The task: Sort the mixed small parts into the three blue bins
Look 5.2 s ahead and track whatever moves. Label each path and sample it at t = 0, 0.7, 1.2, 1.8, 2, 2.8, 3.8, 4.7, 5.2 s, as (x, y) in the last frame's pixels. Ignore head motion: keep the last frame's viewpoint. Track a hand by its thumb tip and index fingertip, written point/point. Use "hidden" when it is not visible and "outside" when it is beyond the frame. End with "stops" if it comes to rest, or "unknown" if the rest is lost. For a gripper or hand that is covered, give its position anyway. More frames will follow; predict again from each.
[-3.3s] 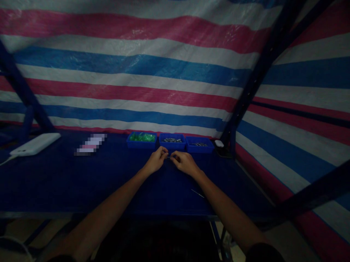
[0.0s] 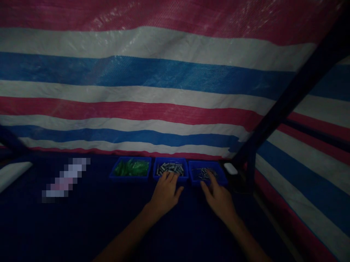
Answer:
blue plastic bin: (171, 170) (165, 211) (165, 204) (166, 192) (166, 190) (161, 199) (134, 178) (173, 164) (174, 166)
blue plastic bin: (207, 173) (212, 208) (199, 211) (199, 198) (197, 196) (199, 202) (189, 185) (217, 170) (206, 167)
pile of grey cylindrical pieces: (171, 169) (164, 212) (166, 206) (170, 194) (168, 199) (162, 221) stops
pile of thin metal nails: (206, 173) (211, 204) (197, 207) (195, 195) (189, 196) (192, 211) stops
left hand: (183, 186)/(181, 176) (162, 237)/(156, 229) (153, 229)/(158, 230) (156, 218)/(171, 212) (160, 226)/(177, 206) (155, 226)/(150, 197) (132, 194)/(115, 177) (162, 156)/(159, 147) (172, 171)/(176, 168)
right hand: (207, 180)/(208, 172) (226, 220)/(224, 210) (214, 215)/(216, 197) (203, 209)/(202, 196) (199, 211)/(196, 196) (195, 223)/(218, 206) (199, 195)/(201, 181) (230, 167)/(239, 166) (212, 161)/(213, 163)

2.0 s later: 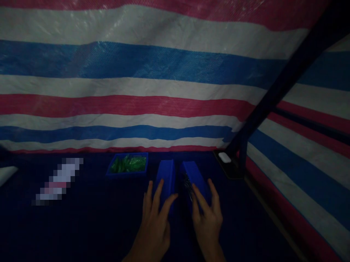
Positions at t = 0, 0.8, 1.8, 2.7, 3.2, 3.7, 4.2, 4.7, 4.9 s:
blue plastic bin: (127, 165) (127, 165) (127, 165) (127, 165) (127, 165) (133, 164) (129, 165) (116, 184) (131, 188)
blue plastic bin: (165, 182) (160, 191) (132, 174) (170, 157) (171, 159) stops
blue plastic bin: (194, 185) (197, 190) (186, 176) (212, 160) (202, 158) stops
pile of grey cylindrical pieces: (168, 191) (163, 211) stops
pile of thin metal nails: (187, 186) (191, 199) stops
pile of green plastic packets: (128, 164) (128, 164) (128, 164) (128, 164) (128, 164) (133, 164) (130, 165) (119, 183) (139, 186)
left hand: (161, 216)/(176, 196) (156, 216)/(150, 191) (131, 189)/(112, 175) (159, 150)/(156, 142) (170, 164)/(174, 161) (127, 175)/(129, 153) (121, 175)/(119, 150) (108, 201)/(105, 165) (127, 208)/(134, 177)
right hand: (197, 199)/(193, 185) (194, 209)/(214, 193) (197, 184)/(198, 171) (224, 157)/(232, 155) (207, 152)/(208, 153) (215, 159)/(216, 158) (213, 159)/(213, 155) (187, 187)/(195, 176) (176, 197)/(180, 182)

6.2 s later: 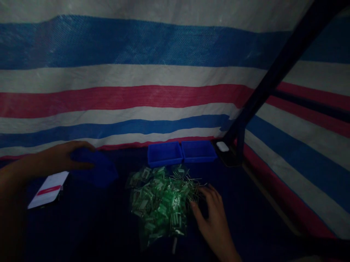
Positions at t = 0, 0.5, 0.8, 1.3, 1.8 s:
blue plastic bin: (96, 167) (133, 158) (128, 157) (127, 162) (127, 162)
left hand: (92, 164)/(94, 151) (123, 167)/(123, 150) (148, 160)/(144, 144) (154, 165)/(152, 152) (153, 171)/(150, 157)
right hand: (194, 202)/(197, 189) (183, 159)/(189, 146) (179, 158)/(184, 148) (180, 164)/(182, 152) (176, 168)/(180, 156)

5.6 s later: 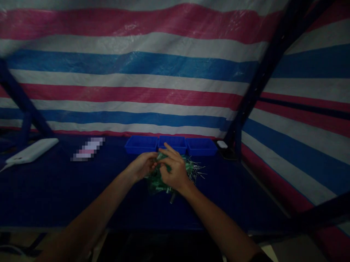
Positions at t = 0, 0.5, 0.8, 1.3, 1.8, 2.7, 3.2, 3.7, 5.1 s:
small green plastic packet: (159, 157) (157, 154) (147, 136) (139, 146) (139, 146) (139, 146) hidden hidden hidden
small green plastic packet: hidden hidden hidden hidden hidden (157, 153) (150, 134) (146, 146) hidden
left hand: (157, 153)/(159, 156) (151, 158)/(156, 157) (145, 142)/(145, 135) (140, 162)/(137, 161) (136, 163)/(136, 164) (153, 155)/(157, 158) (144, 142)/(145, 143) (150, 156)/(147, 160) (158, 151)/(159, 150)
right hand: (163, 164)/(156, 165) (162, 156)/(159, 155) (168, 151)/(165, 150) (179, 155)/(178, 159) (171, 161)/(168, 158) (166, 158)/(158, 152) (168, 157)/(160, 149) (164, 157)/(161, 155) (187, 142)/(191, 150)

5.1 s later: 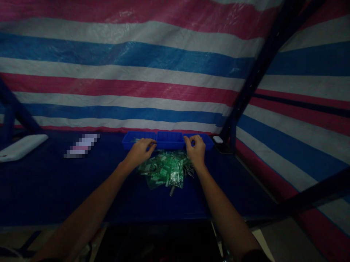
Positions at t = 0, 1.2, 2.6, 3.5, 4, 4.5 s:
small green plastic packet: hidden (165, 146) (142, 140) hidden hidden hidden
small green plastic packet: hidden hidden hidden (161, 153) (165, 146) (148, 134)
left hand: (156, 146)/(156, 145) (158, 145)/(161, 144) (155, 148)/(158, 147) (157, 153)/(157, 154) (164, 149)/(165, 154) (143, 133)/(144, 134)
right hand: (185, 137)/(189, 144) (173, 141)/(168, 147) (170, 148)/(169, 146) (163, 151)/(163, 152) (167, 147)/(163, 145) (171, 146)/(167, 140)

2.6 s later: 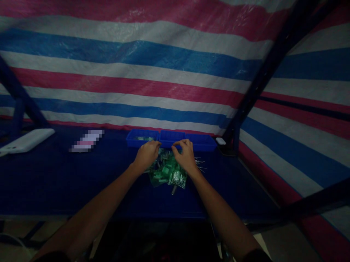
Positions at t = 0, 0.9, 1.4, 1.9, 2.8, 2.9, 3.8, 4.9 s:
small green plastic packet: hidden (164, 152) (170, 145) (153, 132) (149, 137) (149, 137) hidden hidden
small green plastic packet: hidden hidden hidden hidden (165, 149) (164, 151) (143, 138) hidden
small green plastic packet: hidden hidden hidden hidden hidden hidden (171, 157) (150, 144)
left hand: (159, 147)/(161, 146) (160, 152)/(161, 152) (169, 148)/(168, 153) (148, 131)/(149, 133) (162, 142)/(165, 154) (164, 145)/(163, 151) (168, 159)/(171, 156) (149, 146)/(144, 144)
right hand: (174, 147)/(173, 146) (167, 150)/(167, 151) (171, 146)/(167, 144) (175, 146)/(172, 139) (172, 155)/(167, 144) (172, 155)/(164, 153) (189, 140)/(188, 145) (172, 148)/(172, 149)

